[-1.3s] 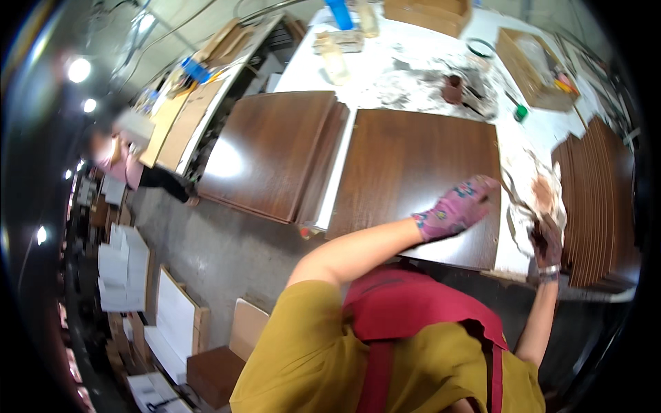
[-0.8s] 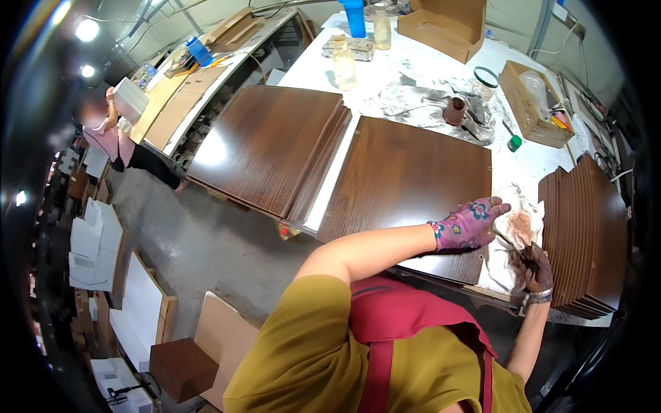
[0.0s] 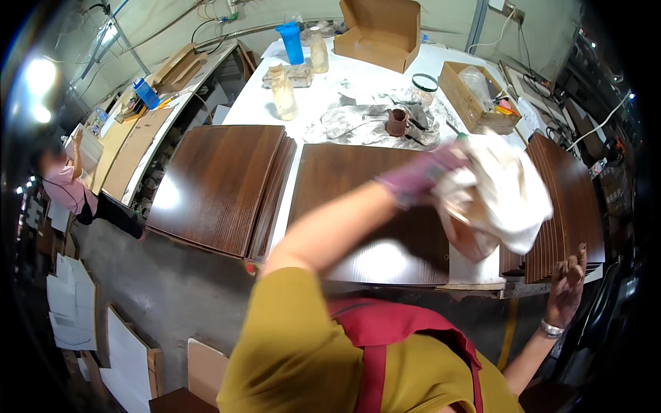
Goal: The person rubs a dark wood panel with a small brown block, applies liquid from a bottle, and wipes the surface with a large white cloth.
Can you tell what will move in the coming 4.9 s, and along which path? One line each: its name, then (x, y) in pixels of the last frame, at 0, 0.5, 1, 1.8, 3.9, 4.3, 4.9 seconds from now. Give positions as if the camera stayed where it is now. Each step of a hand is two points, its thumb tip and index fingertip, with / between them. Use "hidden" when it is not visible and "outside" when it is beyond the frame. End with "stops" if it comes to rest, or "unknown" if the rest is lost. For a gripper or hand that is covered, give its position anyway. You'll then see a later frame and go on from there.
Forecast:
large stained white cloth: (496, 194) (231, 155) (250, 188) (250, 177) (483, 202) stops
small brown block: (429, 165) (356, 101) (269, 113) (265, 117) (536, 232) (517, 224) (487, 213)
left hand: (470, 162)/(481, 152) (233, 132)/(228, 120) (253, 191)/(253, 174) (239, 174)/(246, 155) (454, 155)/(460, 165) (393, 223)/(429, 192) (417, 285)/(440, 246)
right hand: (576, 283)/(580, 245) (365, 88)/(355, 84) (272, 104)/(268, 106) (264, 114)/(263, 110) (546, 234)/(544, 218) (496, 210)/(497, 195) (501, 208)/(494, 197)

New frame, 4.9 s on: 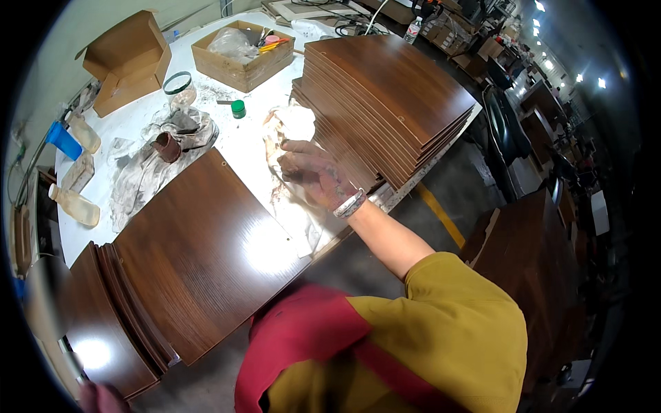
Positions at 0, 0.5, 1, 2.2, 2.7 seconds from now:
small brown block: (289, 170) (269, 168) (273, 176) hidden hidden
left hand: (225, 364)/(214, 308) (107, 331)/(100, 299) (153, 283)/(143, 287) (175, 275)/(153, 271) (173, 282)/(151, 272)
right hand: (300, 153)/(287, 147) (276, 163)/(265, 156) (277, 168)/(271, 168) (130, 219)/(133, 214) (170, 180)/(171, 178)

